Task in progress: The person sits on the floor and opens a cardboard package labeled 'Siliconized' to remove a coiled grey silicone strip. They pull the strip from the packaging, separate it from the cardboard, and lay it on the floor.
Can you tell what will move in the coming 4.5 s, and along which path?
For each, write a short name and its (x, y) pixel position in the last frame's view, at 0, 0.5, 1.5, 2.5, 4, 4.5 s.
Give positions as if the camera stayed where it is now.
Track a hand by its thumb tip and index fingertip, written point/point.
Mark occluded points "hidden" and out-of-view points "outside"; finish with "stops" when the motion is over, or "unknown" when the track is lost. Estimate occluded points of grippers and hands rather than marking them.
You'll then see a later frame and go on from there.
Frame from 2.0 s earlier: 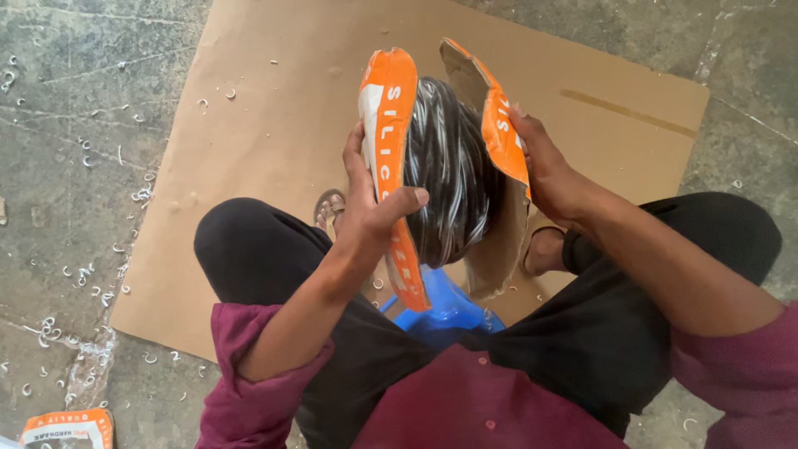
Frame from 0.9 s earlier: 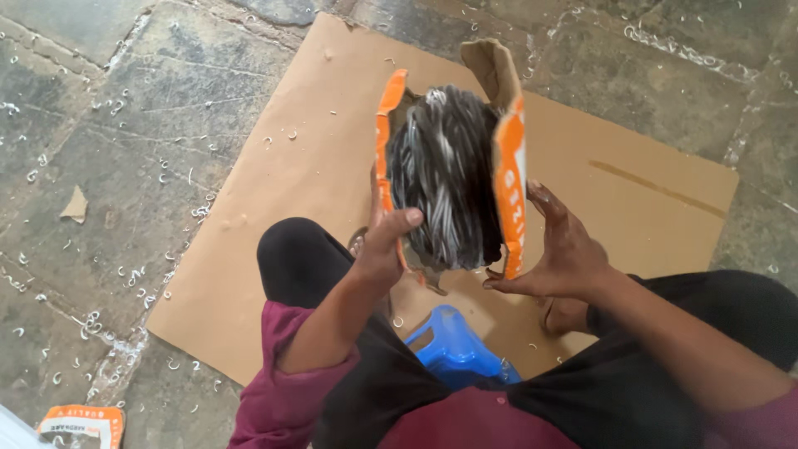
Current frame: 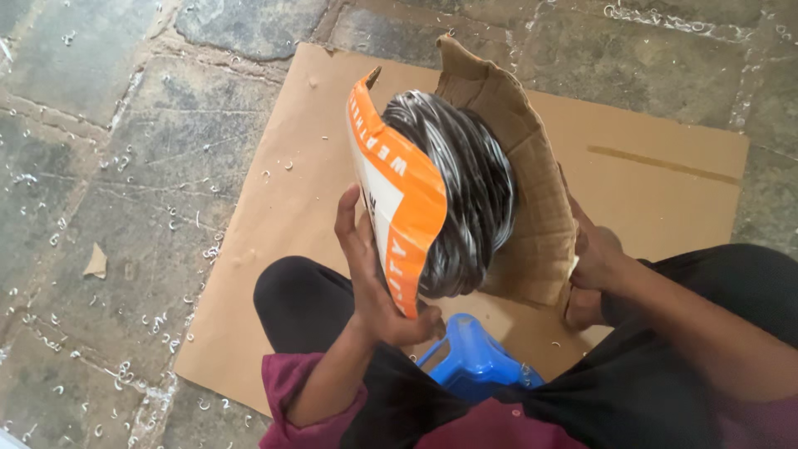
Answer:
orange and white cardboard spool: (459, 190) (485, 219) (464, 225) (452, 206) (495, 232) (478, 221)
coiled grey silicone strip: (459, 190) (490, 202) (459, 222) (466, 206) (518, 215) (493, 200)
left hand: (435, 304)/(345, 186) (443, 341)/(399, 229) (429, 280)/(386, 193) (456, 330)/(369, 211) (475, 356)/(440, 268) (454, 315)/(402, 219)
right hand: (544, 246)/(546, 185) (611, 252)/(534, 205) (541, 297)/(525, 175) (503, 276)/(510, 271) (565, 250)/(558, 242) (515, 277)/(512, 251)

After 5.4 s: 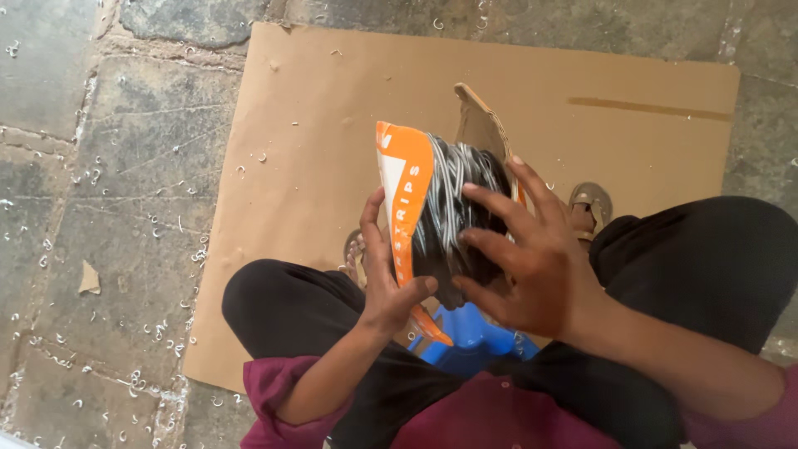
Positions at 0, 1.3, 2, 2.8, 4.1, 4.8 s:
orange and white cardboard spool: (449, 218) (437, 229) (462, 243) (460, 204) (490, 309) (524, 240)
coiled grey silicone strip: (459, 212) (446, 222) (484, 208) (502, 248) (488, 319) (547, 266)
left hand: (432, 277)/(380, 190) (419, 248)/(387, 198) (395, 228)/(395, 200) (231, 237)/(269, 174) (411, 375)/(382, 311) (403, 341)/(371, 325)
right hand: (467, 283)/(469, 239) (469, 285)/(470, 228) (510, 210)/(509, 167) (574, 161)/(551, 162) (530, 242)/(510, 232) (541, 160)/(514, 153)

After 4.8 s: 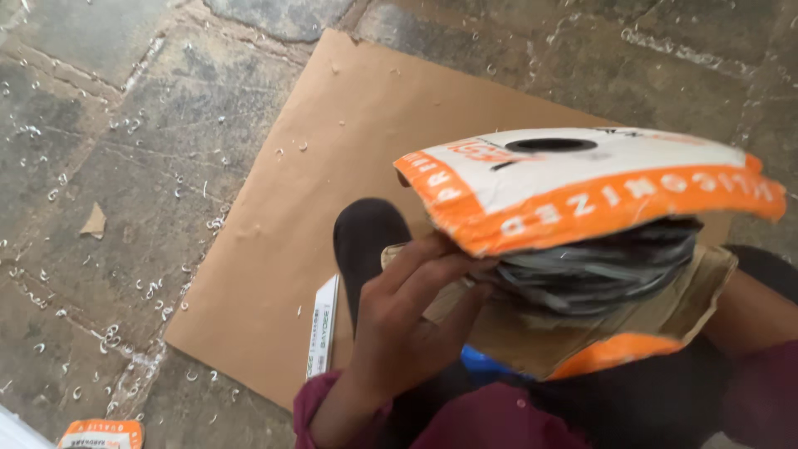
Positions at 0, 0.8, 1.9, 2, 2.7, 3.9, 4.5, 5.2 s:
orange and white cardboard spool: (580, 243) (512, 198) (476, 243) (474, 243) (506, 227) (529, 228) (482, 232) (494, 228)
coiled grey silicone strip: (596, 268) (509, 198) (476, 236) (472, 242) (514, 231) (543, 232) (538, 241) (478, 248)
left hand: (483, 284)/(472, 255) (425, 170)/(428, 149) (414, 266)/(398, 242) (387, 272)/(391, 259) (488, 276)/(490, 229) (520, 237)/(499, 211) (591, 298)/(542, 291) (489, 307)/(443, 319)
right hand: (593, 193)/(565, 187) (536, 202)/(508, 214) (534, 175)/(515, 199) (539, 177)/(521, 194) (553, 176)/(546, 194) (575, 174)/(568, 170) (541, 176)/(523, 186) (533, 176)/(509, 179)

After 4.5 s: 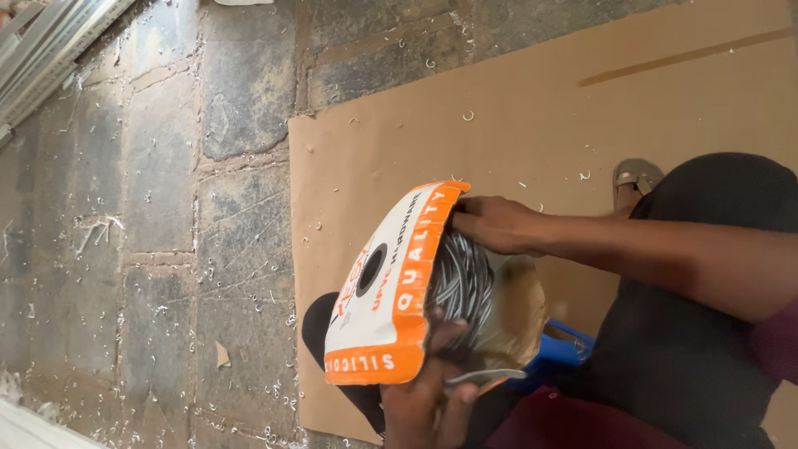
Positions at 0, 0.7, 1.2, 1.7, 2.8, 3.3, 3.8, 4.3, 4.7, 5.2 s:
orange and white cardboard spool: (430, 293) (447, 277) (451, 281) (459, 282) (473, 257) (468, 280) (477, 280) (478, 276) (480, 279) (491, 265)
coiled grey silicone strip: (459, 299) (352, 386) (448, 291) (453, 296) (482, 258) (483, 305) (487, 303) (491, 300) (493, 305) (504, 290)
left hand: (482, 378)/(454, 374) outside (395, 227)/(403, 247) (420, 300)/(410, 244) (471, 197)/(458, 175) (500, 275)/(468, 212) (512, 274)/(485, 225) (508, 270)/(480, 226) (511, 275)/(482, 227) (507, 288)/(474, 234)
right hand: (450, 217)/(456, 218) (446, 217)/(443, 217) (463, 210)/(464, 229) (482, 225)/(479, 228) (415, 420)/(404, 410) (420, 429)/(403, 419) (428, 420)/(407, 409) (438, 415)/(412, 405) (443, 417)/(412, 408) (496, 280)/(455, 268)

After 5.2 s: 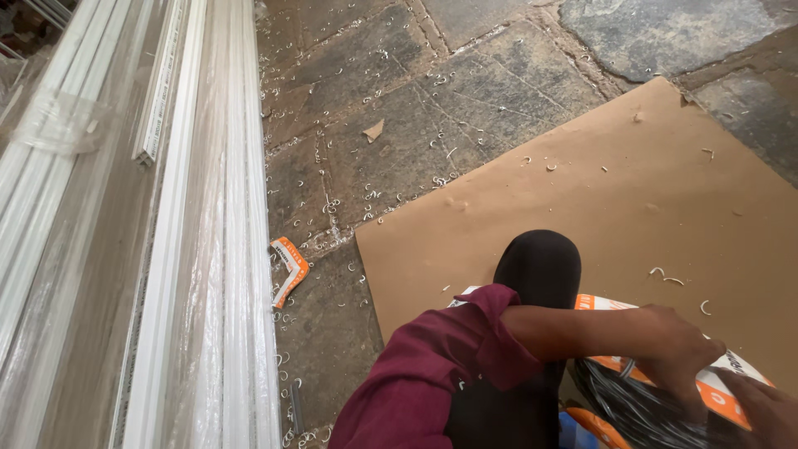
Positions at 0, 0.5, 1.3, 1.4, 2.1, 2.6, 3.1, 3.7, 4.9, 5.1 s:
orange and white cardboard spool: (661, 382) (659, 382) (636, 426) (618, 445) (702, 426) (717, 433) (686, 380) (787, 388) (662, 424) (648, 430)
coiled grey silicone strip: (636, 402) (634, 404) (631, 433) outside (678, 429) (707, 427) (776, 319) (604, 274) (791, 360) (744, 340)
left hand: (688, 421)/(702, 360) (692, 442)/(697, 362) (705, 415)/(679, 371) (693, 386)/(658, 370) (581, 388)/(567, 369) (642, 406)/(602, 398) (774, 297)/(690, 306) (744, 253)/(704, 298) outside/(742, 343) (790, 268)/(728, 322)
right hand: (624, 384)/(608, 334) (731, 409)/(714, 359) (690, 434)/(695, 407) (661, 434)/(670, 427) (765, 428)/(725, 396) (790, 427)/(755, 388) outside/(794, 340) (667, 348)/(652, 342) (710, 422)/(701, 403) (646, 398)/(650, 401)

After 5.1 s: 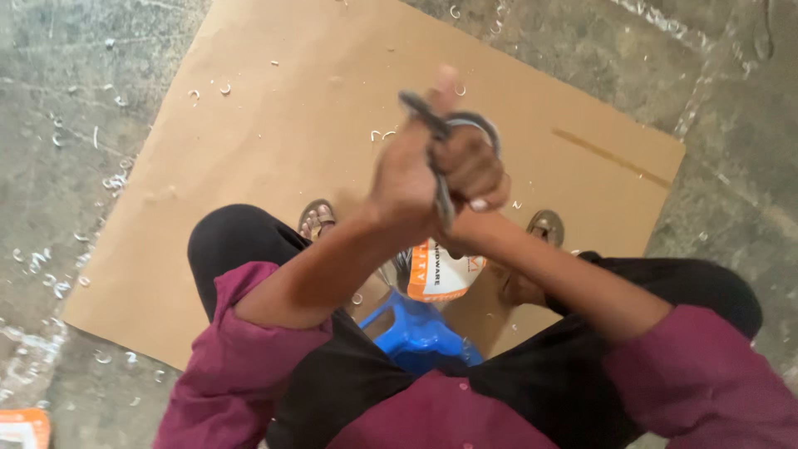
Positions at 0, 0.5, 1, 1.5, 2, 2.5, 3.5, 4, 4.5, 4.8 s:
orange and white cardboard spool: (436, 267) (452, 229) (363, 193) (394, 213) (450, 197) (464, 170) (457, 169) (419, 161) (450, 217) (432, 202)
coiled grey silicone strip: (451, 137) (513, 97) (599, 124) (449, 104) (433, 129) (500, 108) (530, 123) (474, 99) (399, 77) (385, 71)
left hand: (434, 64)/(425, 155) (465, 102)/(484, 118) (509, 137)/(509, 174) (408, 60)/(382, 134) (419, 47)/(402, 132) (470, 61)/(448, 108) (508, 148)/(516, 145) (485, 131)/(474, 147) (408, 105)/(382, 154) (392, 98)/(370, 147)
right hand: (427, 221)/(431, 218) (545, 138)/(535, 166) (757, 112)/(673, 161) (480, 184)/(463, 147) (426, 179)/(424, 179) (501, 124)/(488, 142) (533, 114)/(515, 126) (569, 92)/(562, 83) (500, 107)/(498, 148) (482, 139)/(477, 137)

